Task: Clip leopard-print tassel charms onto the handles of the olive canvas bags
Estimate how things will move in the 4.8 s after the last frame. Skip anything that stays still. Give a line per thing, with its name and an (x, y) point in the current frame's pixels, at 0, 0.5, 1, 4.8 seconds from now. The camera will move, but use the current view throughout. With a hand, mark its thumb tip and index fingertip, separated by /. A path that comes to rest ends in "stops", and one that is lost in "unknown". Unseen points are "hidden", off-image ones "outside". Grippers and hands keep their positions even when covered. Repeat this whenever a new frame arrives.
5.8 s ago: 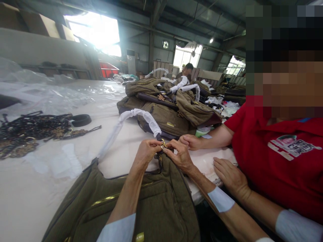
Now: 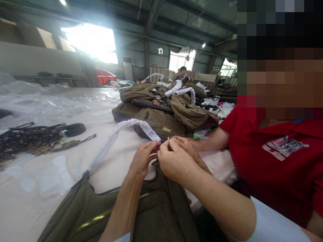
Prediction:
olive canvas bag with white-wrapped handle: (124, 218) (125, 218) (133, 196) (127, 214)
left hand: (159, 141)/(162, 144) (158, 142)/(161, 145) (158, 141)/(158, 143) (148, 140)/(147, 141)

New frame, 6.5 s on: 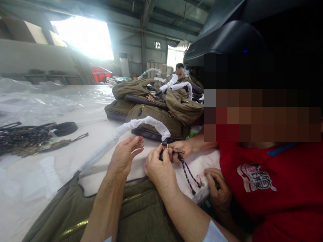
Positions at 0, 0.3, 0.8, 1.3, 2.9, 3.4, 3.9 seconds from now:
leopard-print tassel charm with gold ring: (178, 154) (178, 154) (178, 154) (178, 154) (169, 162) (168, 160) (166, 159)
left hand: (141, 138)/(141, 139) (142, 137)/(141, 139) (141, 137)/(140, 139) (141, 138)/(140, 138) (164, 152)/(162, 147) (161, 150)/(159, 144) (159, 153)/(156, 144)

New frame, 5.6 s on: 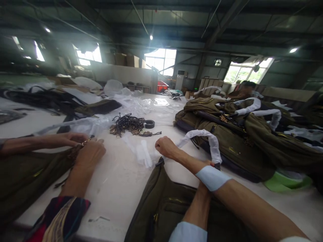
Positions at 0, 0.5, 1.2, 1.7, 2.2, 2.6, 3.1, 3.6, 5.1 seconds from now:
leopard-print tassel charm with gold ring: hidden hidden (246, 193) (246, 193) (246, 193) (250, 194) (254, 191) (258, 194) (267, 188)
olive canvas bag with white-wrapped handle: hidden hidden (194, 207) (199, 209) (193, 212) (190, 213) (194, 211) (198, 210) (205, 212)
right hand: (159, 149)/(156, 149) (160, 146)/(159, 148) (246, 173)/(242, 175) (240, 171)/(231, 167) (265, 163)/(260, 164) (283, 190)/(278, 192) (253, 182)/(247, 183) (258, 184)/(252, 185) (276, 184)/(275, 189)

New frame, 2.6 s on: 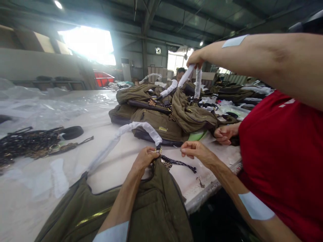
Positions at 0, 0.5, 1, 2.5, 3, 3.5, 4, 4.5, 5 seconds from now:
leopard-print tassel charm with gold ring: (168, 163) (167, 160) (168, 161) (165, 156) stops
left hand: (160, 154)/(158, 151) (159, 150)/(155, 149) (161, 151)/(156, 145) (162, 152)/(160, 141) (163, 152)/(161, 141) (162, 152)/(160, 141) (162, 152)/(160, 141) (162, 151)/(159, 142) (161, 150)/(158, 144)
right hand: (182, 149)/(182, 151) (169, 152)/(169, 154) (171, 152)/(171, 153) (178, 147)/(178, 150) (174, 145)/(172, 148) (169, 149)/(169, 150) (168, 152)/(170, 153) (170, 152)/(170, 152) (167, 153)/(166, 152)

